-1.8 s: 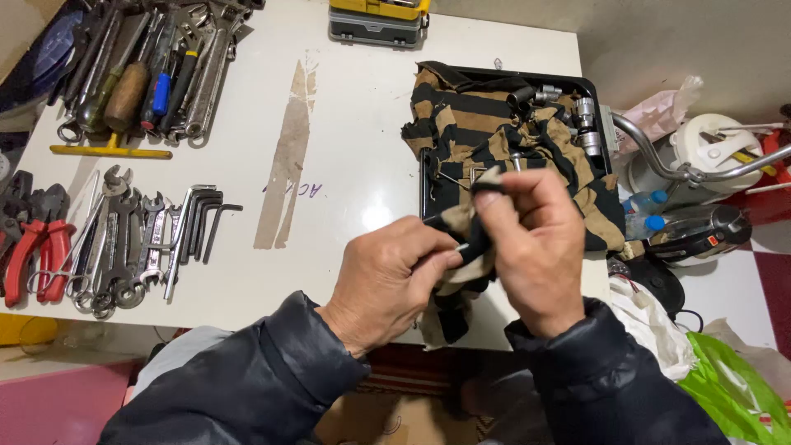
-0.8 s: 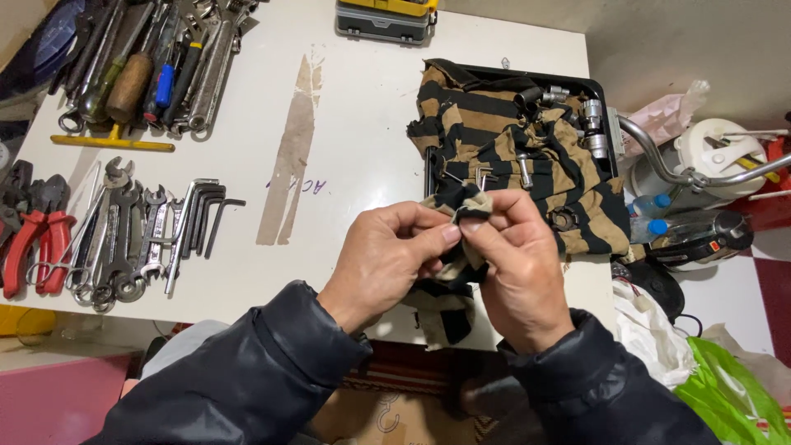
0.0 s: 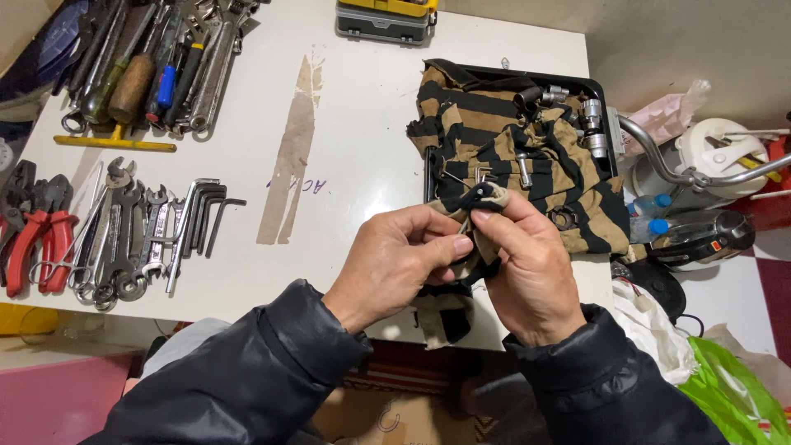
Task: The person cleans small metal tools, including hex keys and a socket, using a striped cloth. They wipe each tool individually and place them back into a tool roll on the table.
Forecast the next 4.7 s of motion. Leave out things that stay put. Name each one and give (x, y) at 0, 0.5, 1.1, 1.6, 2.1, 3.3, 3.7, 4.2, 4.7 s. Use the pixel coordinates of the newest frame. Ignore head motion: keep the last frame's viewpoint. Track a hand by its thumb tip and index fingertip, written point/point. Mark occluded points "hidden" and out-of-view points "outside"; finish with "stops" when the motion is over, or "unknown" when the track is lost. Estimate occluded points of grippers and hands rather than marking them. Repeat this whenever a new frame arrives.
black and tan striped wiping cloth: (460, 265) (461, 265) (454, 272) (455, 255) (458, 269) (437, 278) stops
silver hex key: (465, 222) (464, 226) (458, 215) (442, 191) (460, 229) (436, 225) (437, 219) (433, 211) (436, 217)
left hand: (467, 240)/(464, 233) (469, 240)/(462, 235) (459, 245)/(443, 250) (439, 220)/(429, 227) (464, 242)/(456, 248) (432, 225)/(429, 242) (422, 214)/(423, 224) (418, 207)/(420, 220) (427, 217)/(423, 233)
right hand: (477, 211)/(472, 198) (475, 216)/(473, 197) (478, 212)/(476, 194) (493, 210)/(502, 225) (474, 215)/(460, 202) (449, 241)/(442, 236) (448, 252)/(439, 246) (449, 251)/(437, 238) (448, 232)/(442, 220)

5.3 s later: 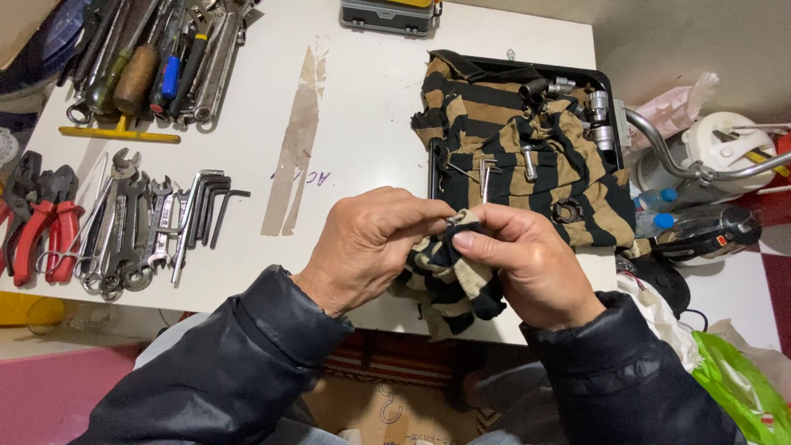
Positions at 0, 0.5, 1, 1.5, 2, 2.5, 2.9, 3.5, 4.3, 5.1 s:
black and tan striped wiping cloth: (452, 272) (435, 274) (430, 273) (426, 275) (440, 272) (443, 273) (438, 274) (423, 281) (431, 270) (441, 278)
silver hex key: (450, 220) (437, 205) (431, 214) (430, 216) (444, 217) (443, 206) (441, 217) (425, 233) (425, 216) (437, 223)
left hand: (442, 224)/(452, 220) (417, 189)/(421, 197) (412, 206)/(405, 224) (423, 206)/(421, 226) (437, 220)/(443, 221) (427, 200)/(434, 182) (425, 216)/(434, 202) (432, 213)/(428, 231) (401, 186)/(401, 206) (418, 206)/(418, 205)
right hand: (456, 241)/(449, 236) (451, 249)/(448, 255) (452, 238)/(442, 229) (446, 230)/(436, 217) (450, 235)/(444, 231) (462, 239)/(459, 245) (459, 248)/(456, 253) (439, 250)/(434, 249) (460, 233)/(445, 229) (474, 231)/(448, 230)

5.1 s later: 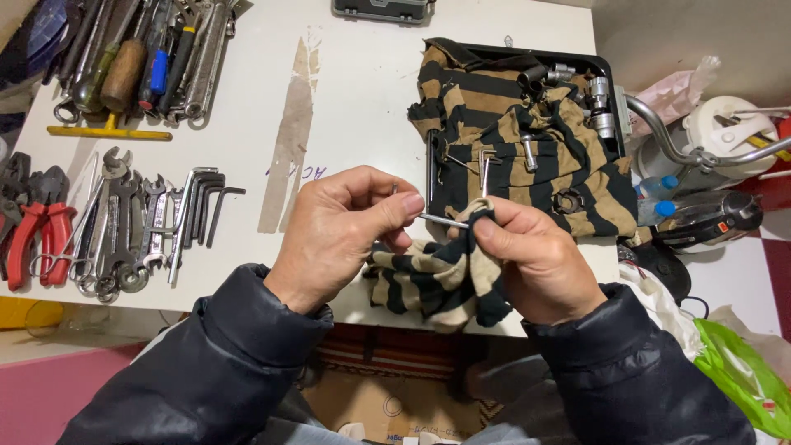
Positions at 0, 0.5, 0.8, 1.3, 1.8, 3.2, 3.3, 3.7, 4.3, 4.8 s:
black and tan striped wiping cloth: (442, 274) (432, 274) (438, 273) (455, 275) (466, 246) (465, 255) (467, 257) (458, 264) (467, 269) (468, 268)
silver hex key: (438, 219) (420, 212) (416, 188) (448, 234) (444, 220) (449, 209) (454, 222) (445, 195) (459, 219) (462, 219)
left hand: (418, 201)/(418, 200) (427, 203)/(424, 184) (441, 199)/(441, 213) (456, 247)/(436, 275) (444, 247)/(453, 249) (440, 229)/(452, 219) (447, 241)/(455, 241) (439, 221)/(456, 216) (453, 235)/(467, 241) (459, 236)/(468, 238)
right hand: (476, 226)/(450, 225) (450, 236)/(439, 232) (458, 222)/(456, 221) (458, 221)/(440, 212) (508, 189)/(488, 174) (501, 205)/(488, 216) (499, 202)/(478, 208) (489, 212)/(483, 220) (473, 204)/(460, 199) (475, 204)/(466, 197)

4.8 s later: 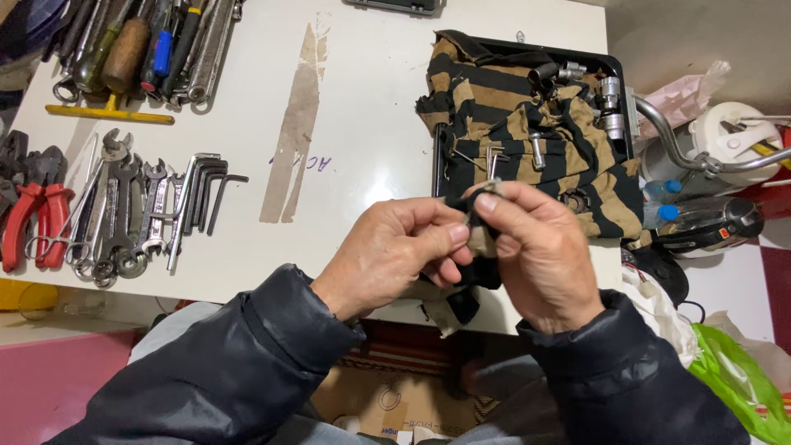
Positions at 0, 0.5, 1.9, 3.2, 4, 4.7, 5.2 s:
black and tan striped wiping cloth: (472, 266) (477, 268) (470, 270) (489, 235) (470, 250) (471, 252) (459, 262)
silver hex key: (467, 216) (471, 217) (482, 215) (471, 195) (460, 206) (469, 195) (450, 185)
left hand: (464, 233)/(472, 235) (464, 231)/(481, 224) (484, 234)/(485, 231) (461, 223)/(464, 225) (449, 218)/(460, 222) (458, 216)/(465, 212) (463, 213)/(463, 203)
right hand: (481, 201)/(472, 194) (486, 205)/(474, 197) (495, 189)/(475, 189) (567, 165)/(543, 147) (510, 187)/(492, 172) (500, 195)/(497, 187) (472, 212)/(460, 184)

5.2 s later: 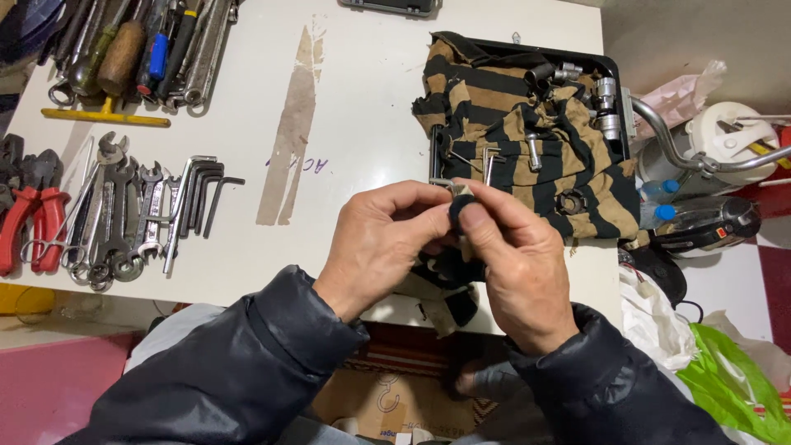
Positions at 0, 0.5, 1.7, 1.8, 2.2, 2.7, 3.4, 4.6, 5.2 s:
black and tan striped wiping cloth: (455, 262) (448, 262) (435, 273) (437, 271) (426, 272) (429, 264) (442, 283) (433, 278) (424, 285)
silver hex key: (445, 185) (444, 198) (431, 228) (430, 225) (422, 227) (436, 215) (432, 225) (329, 144) hidden
left hand: (458, 214)/(458, 203) (437, 210)/(433, 204) (423, 227)/(426, 236) (415, 216)/(421, 229) (398, 221)/(400, 233) (404, 210)/(407, 211) (424, 223)/(429, 221) (329, 167)/(336, 168) (212, 200)/(227, 204)
right hand: (467, 212)/(456, 184) (467, 227)/(474, 200) (442, 241)/(441, 236) (450, 243)/(453, 236) (454, 242)/(447, 233) (496, 210)/(494, 191) (469, 238)/(461, 230) (480, 219)/(476, 206) (460, 236)/(453, 223)

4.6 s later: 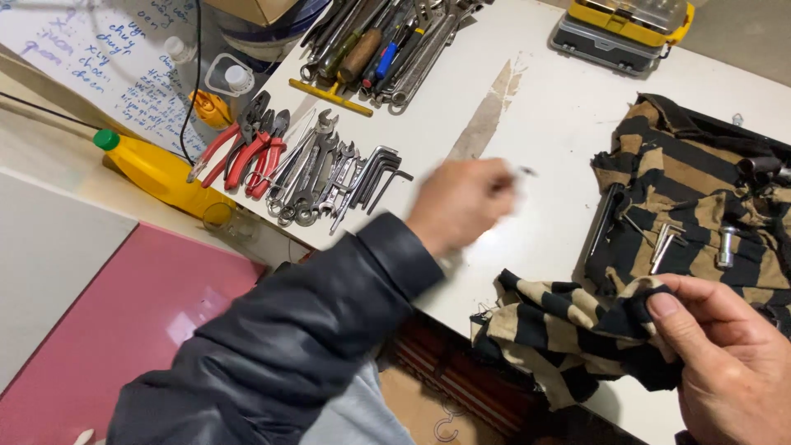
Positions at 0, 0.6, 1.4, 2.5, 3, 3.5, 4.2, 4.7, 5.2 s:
black and tan striped wiping cloth: (573, 334) (565, 336) (563, 334) (558, 335) (556, 333) (537, 316) (583, 341) (591, 346) (577, 325)
thin small hex key: (634, 226) (634, 226) (634, 226) (634, 226) (634, 226) (634, 226) (634, 226) (667, 216) (707, 204)
left hand: (514, 192)/(517, 195) (383, 186)/(391, 193) (376, 176)/(383, 182) (368, 175)/(374, 174) (367, 171)/(367, 171) (433, 155)/(424, 157) (668, 269)/(636, 269) (643, 264)/(619, 268) (698, 234)/(686, 242)
right hand: (657, 296)/(654, 281) (627, 305)/(621, 289) (623, 307)/(615, 294) (611, 310)/(599, 296) (605, 311)/(593, 297) (558, 306)/(550, 290) (530, 359)/(530, 369) (525, 362)/(530, 376) (630, 331)/(619, 316)

